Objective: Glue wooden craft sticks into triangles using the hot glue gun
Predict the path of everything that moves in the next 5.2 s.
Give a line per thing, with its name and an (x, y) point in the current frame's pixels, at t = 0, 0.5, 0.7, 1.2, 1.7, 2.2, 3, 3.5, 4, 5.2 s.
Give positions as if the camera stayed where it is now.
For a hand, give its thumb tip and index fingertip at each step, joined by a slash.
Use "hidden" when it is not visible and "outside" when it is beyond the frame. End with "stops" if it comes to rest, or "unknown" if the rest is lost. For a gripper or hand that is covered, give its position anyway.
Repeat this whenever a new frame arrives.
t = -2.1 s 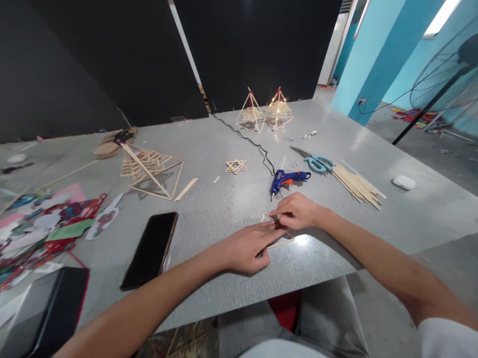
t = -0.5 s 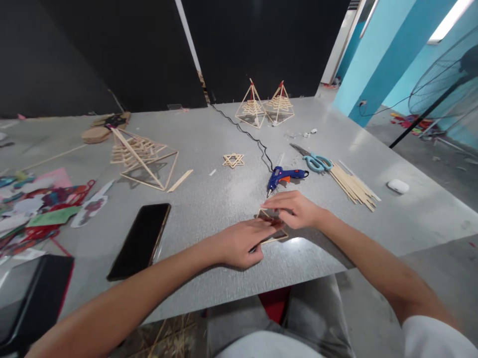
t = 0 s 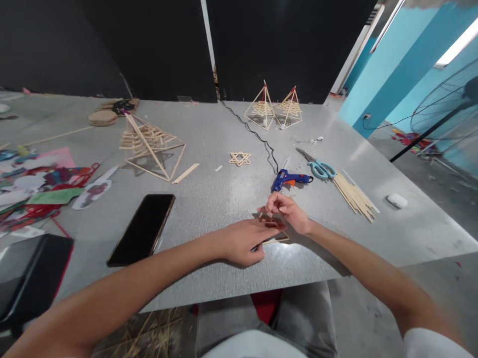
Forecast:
blue hot glue gun: (286, 179) (286, 179) (286, 179) (286, 179) (286, 179) (286, 179) (286, 179) (286, 179) (286, 179) (204, 103)
left hand: (260, 249)/(285, 234) (260, 248)/(286, 236) (260, 249)/(286, 237) (259, 248)/(285, 235) (258, 249)/(283, 238) (242, 214)/(254, 209) (243, 219)/(261, 208) (247, 232)/(265, 210) (248, 225)/(263, 205) (260, 135)/(265, 128)
right hand: (274, 209)/(272, 210) (269, 213)/(267, 215) (269, 214)/(267, 215) (271, 214)/(268, 217) (271, 217)/(271, 221) (288, 233)/(283, 219) (285, 237)/(278, 219) (277, 245)/(276, 219) (295, 205)/(292, 195) (234, 139)/(215, 144)

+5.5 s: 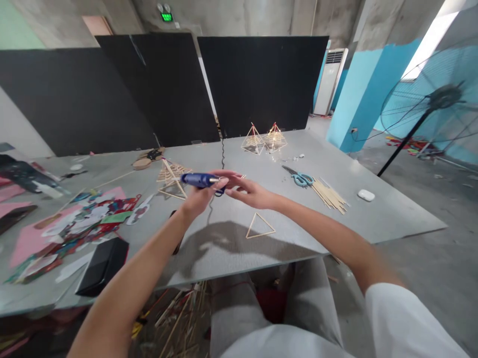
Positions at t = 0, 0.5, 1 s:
blue hot glue gun: (200, 181) (215, 233) (215, 251)
left hand: (228, 178)/(235, 176) (215, 222)/(224, 220) (218, 238)/(217, 240)
right hand: (227, 191)/(220, 185) (259, 226)/(253, 214) (257, 240)/(247, 225)

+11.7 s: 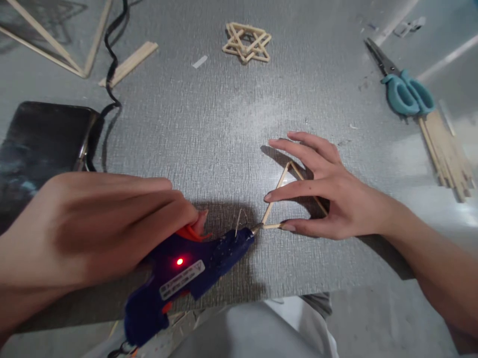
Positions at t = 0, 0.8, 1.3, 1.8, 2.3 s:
left hand: (180, 219)/(177, 232) (176, 217)/(176, 235) (169, 214)/(173, 229) (175, 218)/(167, 231) (184, 223)/(176, 233)

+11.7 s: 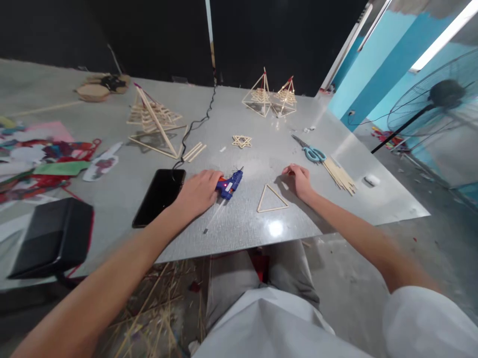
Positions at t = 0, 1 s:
blue hot glue gun: (228, 185) (244, 166)
left hand: (213, 188)/(221, 180) (246, 178)/(252, 175)
right hand: (288, 161)/(285, 174) (278, 181)/(268, 180)

